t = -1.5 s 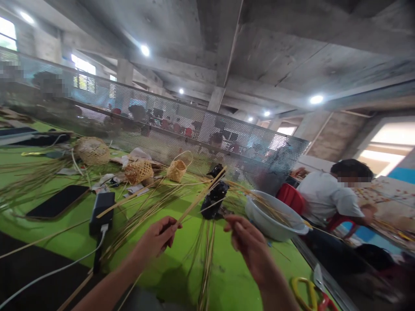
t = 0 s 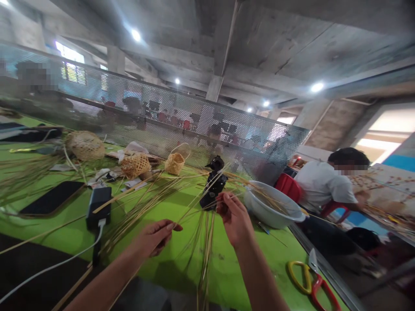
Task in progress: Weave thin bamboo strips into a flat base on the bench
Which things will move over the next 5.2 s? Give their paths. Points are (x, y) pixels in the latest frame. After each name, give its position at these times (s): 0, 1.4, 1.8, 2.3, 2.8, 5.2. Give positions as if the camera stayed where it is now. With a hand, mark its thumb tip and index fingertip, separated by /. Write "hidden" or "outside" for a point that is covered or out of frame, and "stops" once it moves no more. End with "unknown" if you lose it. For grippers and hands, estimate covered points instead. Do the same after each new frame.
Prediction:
bunch of pale bamboo strips: (180, 221) (184, 224) (180, 225) (180, 226) (176, 225) (158, 185)
small bunch of thin bamboo strips: hidden hidden (208, 210) (212, 206) (213, 207) (273, 242)
left hand: (178, 223)/(181, 230) (180, 232)/(178, 230) (182, 239)/(181, 232) (180, 233)/(184, 232) (176, 229)/(181, 234) (162, 180)/(164, 185)
right hand: (225, 194)/(223, 195) (217, 198)/(217, 195) (223, 198)/(224, 198) (226, 196)/(224, 194) (230, 194)/(229, 195) (283, 196)/(274, 194)

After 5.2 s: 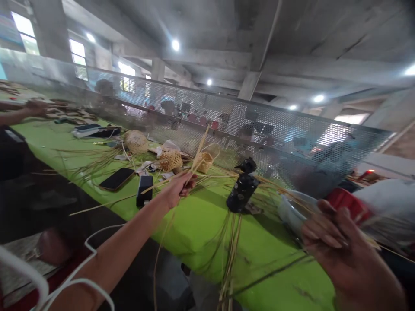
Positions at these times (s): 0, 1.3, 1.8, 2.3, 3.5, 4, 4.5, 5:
small bunch of thin bamboo strips: (311, 253) hidden hidden hidden (279, 213) (291, 249) (296, 244) (300, 239)
left hand: (193, 173)/(195, 178) (205, 172)/(206, 168) (201, 180)/(199, 177) (210, 171)/(208, 174) (252, 228)/(242, 235) (238, 228)/(234, 232) (202, 184)/(199, 182) (290, 249)/(278, 251)

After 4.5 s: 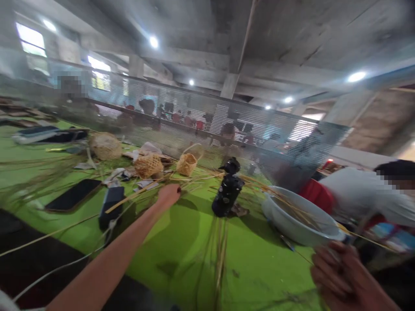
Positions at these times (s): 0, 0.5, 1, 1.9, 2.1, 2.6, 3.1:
small bunch of thin bamboo strips: (287, 259) (291, 251) (278, 255) outside outside (255, 214) (240, 233)
single flat bamboo strip: hidden hidden hidden (240, 233) (238, 237) (215, 238) (216, 242)
left hand: (184, 190)/(181, 188) (282, 266)/(268, 267) (261, 265)/(258, 264) (246, 226)/(246, 221) (243, 226)/(243, 221) (215, 218)/(213, 212) (214, 226)/(209, 219)
right hand: (326, 237)/(321, 241) (306, 218)/(288, 213) (293, 219)/(279, 209) outside unknown

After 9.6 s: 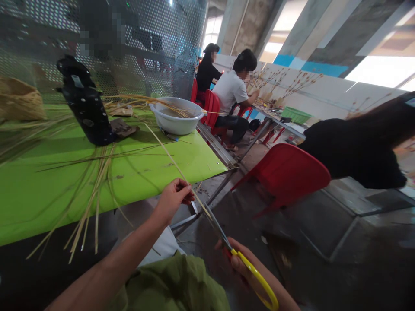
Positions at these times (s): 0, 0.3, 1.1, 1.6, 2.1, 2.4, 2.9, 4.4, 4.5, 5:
right hand: (230, 255)/(215, 249) (229, 259)/(217, 250) (228, 256)/(218, 251) (223, 254)/(217, 253) (222, 257)/(217, 252) (225, 258)/(218, 254) (222, 256)/(214, 251) stops

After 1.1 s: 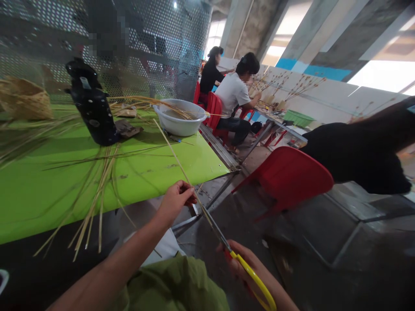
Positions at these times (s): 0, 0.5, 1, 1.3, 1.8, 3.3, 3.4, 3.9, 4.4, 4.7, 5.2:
single flat bamboo strip: (187, 179) (184, 177) (186, 180) (186, 180) (187, 181) (186, 185) (185, 185) (187, 186) (190, 190) stops
right hand: (230, 258)/(220, 253) (226, 256)/(219, 255) (224, 260)/(219, 255) (228, 260)/(220, 256) (225, 258)/(216, 253) stops

